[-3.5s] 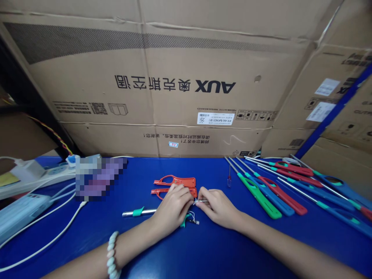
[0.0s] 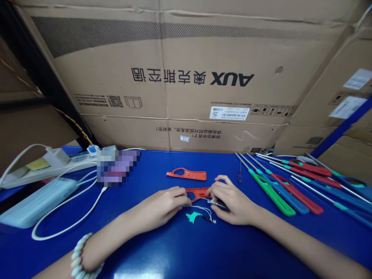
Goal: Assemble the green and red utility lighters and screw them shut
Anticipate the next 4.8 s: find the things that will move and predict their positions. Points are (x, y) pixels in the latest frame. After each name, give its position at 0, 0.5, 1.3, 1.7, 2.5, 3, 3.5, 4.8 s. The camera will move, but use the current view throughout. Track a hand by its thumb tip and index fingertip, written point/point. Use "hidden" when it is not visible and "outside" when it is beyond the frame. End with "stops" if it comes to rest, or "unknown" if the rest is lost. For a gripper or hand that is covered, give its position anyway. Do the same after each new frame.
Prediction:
lighter mechanism with metal tube, wires and fuel tank: (193, 205) (188, 190) (185, 190) (185, 193) (185, 195) (186, 196) (190, 194) (191, 194)
left hand: (182, 205)/(192, 209) (178, 191)/(188, 193) (175, 188)/(182, 191) (175, 191)/(184, 194) (178, 196)/(183, 199) (176, 194)/(183, 200) (175, 196)/(193, 197) (174, 195)/(192, 195)
right hand: (214, 204)/(216, 205) (210, 189)/(207, 186) (204, 191)/(203, 189) (207, 192)/(204, 192) (208, 194)/(205, 193) (209, 195)/(200, 192) (212, 195)/(198, 196) (211, 195)/(199, 196)

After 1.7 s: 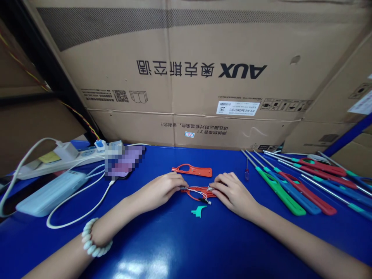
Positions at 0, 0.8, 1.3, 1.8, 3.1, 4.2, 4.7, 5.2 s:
lighter mechanism with metal tube, wires and fuel tank: (190, 189) (191, 191) (191, 192) (196, 190) (197, 190) stops
left hand: (181, 186)/(189, 190) (184, 191)/(189, 195) (181, 190)/(188, 196) (181, 191)/(199, 193) (179, 190)/(197, 191) (178, 191)/(198, 192) (178, 191)/(197, 191) (180, 190)/(195, 192)

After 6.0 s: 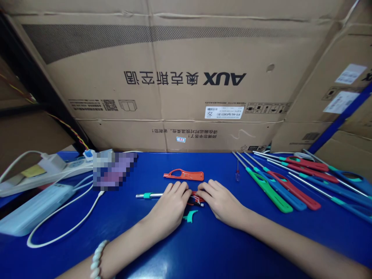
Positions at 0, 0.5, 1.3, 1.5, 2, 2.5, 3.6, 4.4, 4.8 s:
red lighter handle shell half: (196, 197) (197, 201) (196, 203) (196, 203) (196, 203) (196, 204) stops
left hand: (180, 201)/(190, 196) (186, 204)/(191, 203) (186, 204)/(190, 203) (187, 205)/(189, 204) (187, 204)/(189, 206) (188, 204)/(189, 205) (189, 203)/(189, 205) (185, 201)/(190, 206) (190, 226)/(195, 219)
right hand: (209, 197)/(197, 195) (206, 200)/(198, 199) (204, 200)/(203, 204) (204, 201)/(202, 204) (202, 200)/(204, 204) (203, 199)/(203, 204) (203, 198)/(203, 202) (203, 202)/(202, 206) (203, 202)/(203, 207)

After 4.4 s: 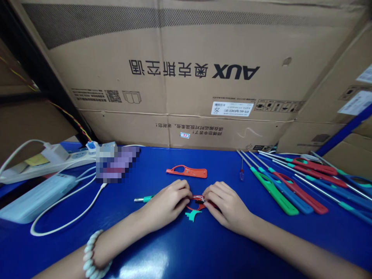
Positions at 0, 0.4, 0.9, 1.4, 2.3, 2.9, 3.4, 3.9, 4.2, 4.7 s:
green plastic trigger: (191, 215) (195, 219) (194, 222) (195, 218) (191, 201) (196, 201) stops
left hand: (188, 198)/(193, 204) (193, 224)/(198, 217) (195, 231)/(205, 221) (194, 216)/(200, 222) (190, 199)/(192, 201) (194, 196)/(197, 201) (193, 196)/(198, 201) (194, 197)/(200, 201) stops

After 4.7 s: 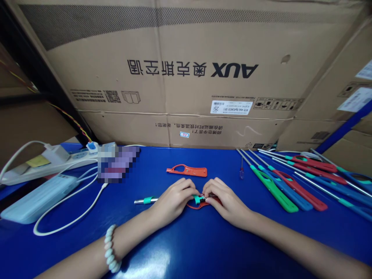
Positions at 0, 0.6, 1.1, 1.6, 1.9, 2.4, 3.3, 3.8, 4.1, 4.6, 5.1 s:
left hand: (194, 195)/(202, 197) (191, 193)/(203, 197) (191, 195)/(196, 202) (193, 195)/(195, 202) (192, 195)/(195, 203) (193, 194)/(196, 201) (194, 196)/(195, 200) stops

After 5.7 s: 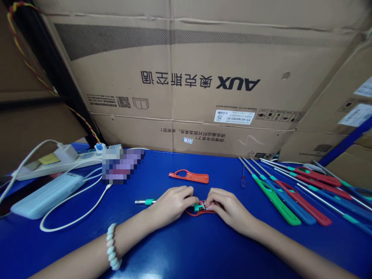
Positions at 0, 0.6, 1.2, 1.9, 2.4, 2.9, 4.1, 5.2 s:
red lighter handle shell half: (203, 212) (201, 211) (201, 211) (200, 211) (200, 210) (202, 207) (202, 205) (207, 203)
lighter mechanism with metal tube, wires and fuel tank: (201, 205) (201, 205) (200, 205) (201, 204) (200, 203) (202, 202) (195, 196) (185, 195)
green plastic trigger: (196, 208) (197, 207) (196, 207) (196, 208) (197, 208) (198, 206) (196, 200) (196, 200)
left hand: (195, 203)/(196, 204) (195, 202)/(196, 203) (195, 201)/(197, 202) (194, 201)/(197, 203) (195, 202)/(193, 205) (192, 205)/(200, 202) (188, 194)/(193, 198) (177, 181)/(181, 184)
right hand: (209, 202)/(209, 211) (207, 207)/(209, 209) (207, 206)/(208, 210) (204, 206)/(211, 215) (209, 213)/(207, 216) (211, 207)/(207, 209) (210, 203)/(208, 208) (218, 185)/(214, 186)

